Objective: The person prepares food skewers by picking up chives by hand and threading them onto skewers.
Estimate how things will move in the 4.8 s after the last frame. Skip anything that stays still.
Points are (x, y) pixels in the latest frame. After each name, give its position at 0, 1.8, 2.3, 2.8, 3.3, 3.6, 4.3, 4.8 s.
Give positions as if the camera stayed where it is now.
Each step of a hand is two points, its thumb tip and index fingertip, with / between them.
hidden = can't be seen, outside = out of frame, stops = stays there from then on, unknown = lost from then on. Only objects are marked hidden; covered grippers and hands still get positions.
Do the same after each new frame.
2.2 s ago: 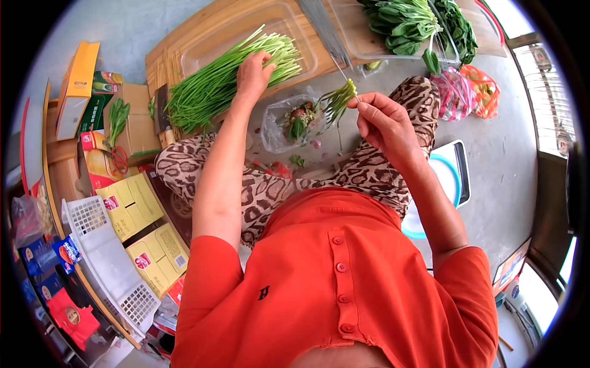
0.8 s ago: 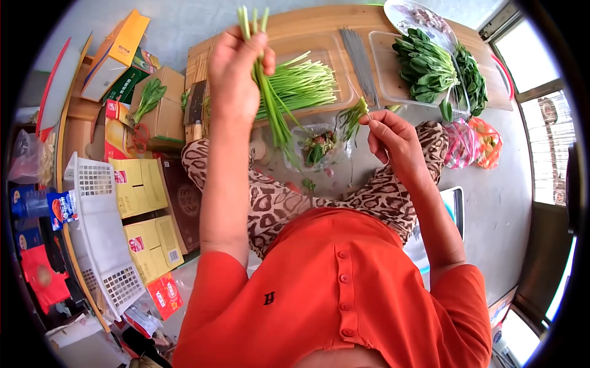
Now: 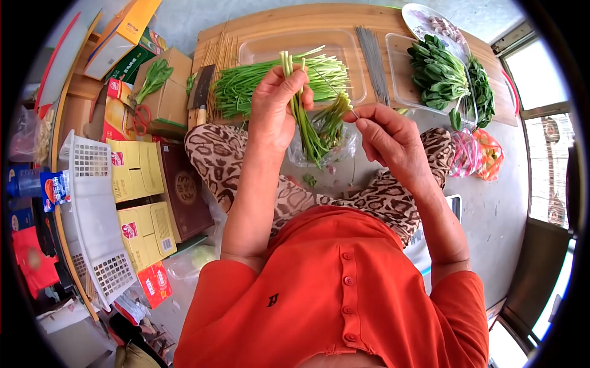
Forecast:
metal skewer threaded with chives: (340, 105) (344, 114) (344, 114) (347, 118) (347, 114) (351, 110) (349, 115) (350, 116)
small bunch of chives: (299, 107) (311, 119) (307, 119) (305, 123) (316, 131) (305, 125) (308, 122) (311, 122)
left hand: (301, 73)/(300, 72) (310, 79)/(313, 77) (309, 81)/(315, 78) (313, 87)/(319, 85) (330, 98)/(337, 97) (312, 82)/(325, 84) (317, 83)/(319, 82) (320, 85)/(324, 83)
right hand: (361, 124)/(350, 124) (363, 129)/(352, 127) (363, 130)/(352, 129) (366, 133)/(356, 134) (366, 129)/(356, 130) (368, 123)/(356, 122) (367, 129)/(357, 128) (368, 128)/(357, 127)

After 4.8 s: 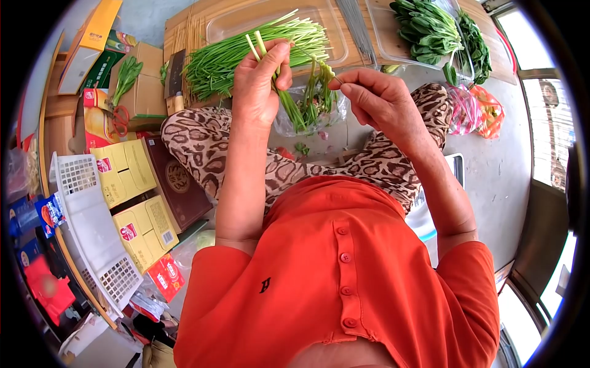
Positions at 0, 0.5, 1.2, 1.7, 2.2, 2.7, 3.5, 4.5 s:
left hand: (283, 46)/(289, 44) (279, 44)/(289, 44) (279, 44)/(291, 44) (281, 45)/(290, 44) (283, 46)/(290, 45) (284, 51)/(292, 51) (267, 41)/(283, 41) (280, 44)/(297, 43)

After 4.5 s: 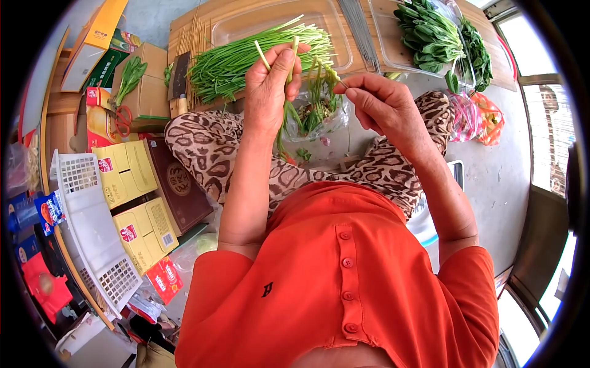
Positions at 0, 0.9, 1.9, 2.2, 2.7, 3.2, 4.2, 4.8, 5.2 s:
metal skewer threaded with chives: hidden (335, 87) (328, 85) (334, 78) (335, 75) (326, 75) (323, 80) (323, 76) (322, 74)
small bunch of chives: (285, 94) (276, 91) (278, 90) (274, 81) (282, 81) (290, 87) (289, 92) (283, 91) (306, 62)
left hand: (290, 50)/(306, 50) (298, 58)/(310, 60) (307, 71)/(316, 72) (299, 60)/(308, 57) (282, 47)/(295, 47) (292, 50)/(298, 47) (290, 53)/(299, 50) (288, 55)/(300, 54) (300, 59)/(309, 52)

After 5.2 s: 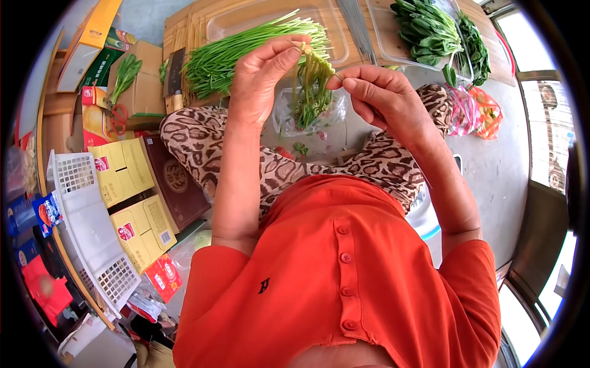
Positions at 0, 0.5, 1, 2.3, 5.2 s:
metal skewer threaded with chives: (317, 65) (323, 71) (330, 78) (357, 74) hidden
small bunch of chives: hidden hidden hidden (279, 19) (292, 90)
left hand: (294, 51)/(304, 43) (312, 60)/(320, 63) (329, 75)/(329, 83) (296, 12)/(290, 9) (288, 37)/(302, 40)
right hand: (349, 80)/(331, 87) (358, 82)/(343, 89) (357, 89)/(348, 98) (374, 80)/(367, 89) unknown

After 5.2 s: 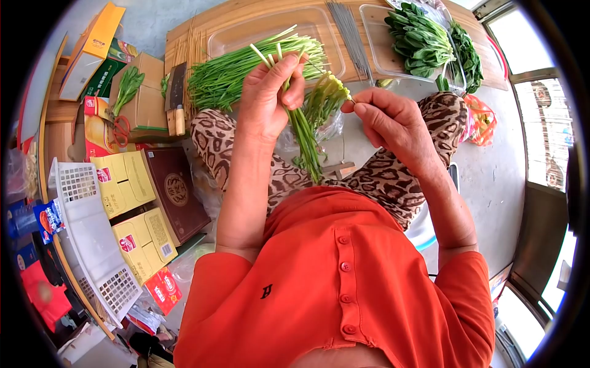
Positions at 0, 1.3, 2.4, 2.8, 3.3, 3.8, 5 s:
small bunch of chives: (293, 109) (268, 101) (282, 108) (281, 110) stops
left hand: (290, 58)/(302, 60) (268, 56)/(285, 51) (281, 58)/(292, 58) (281, 61)/(292, 62) (282, 68)/(290, 65) (291, 76)/(297, 73) (273, 59)/(286, 62)

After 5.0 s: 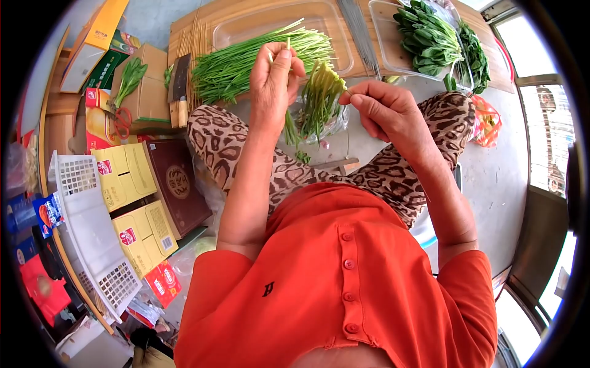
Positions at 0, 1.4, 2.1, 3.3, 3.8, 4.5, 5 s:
left hand: (283, 50)/(296, 54) (299, 55)/(311, 54) (297, 60)/(309, 63) (287, 54)/(290, 54) (290, 56)/(294, 51) (291, 57)/(295, 53) (289, 63)/(293, 58)

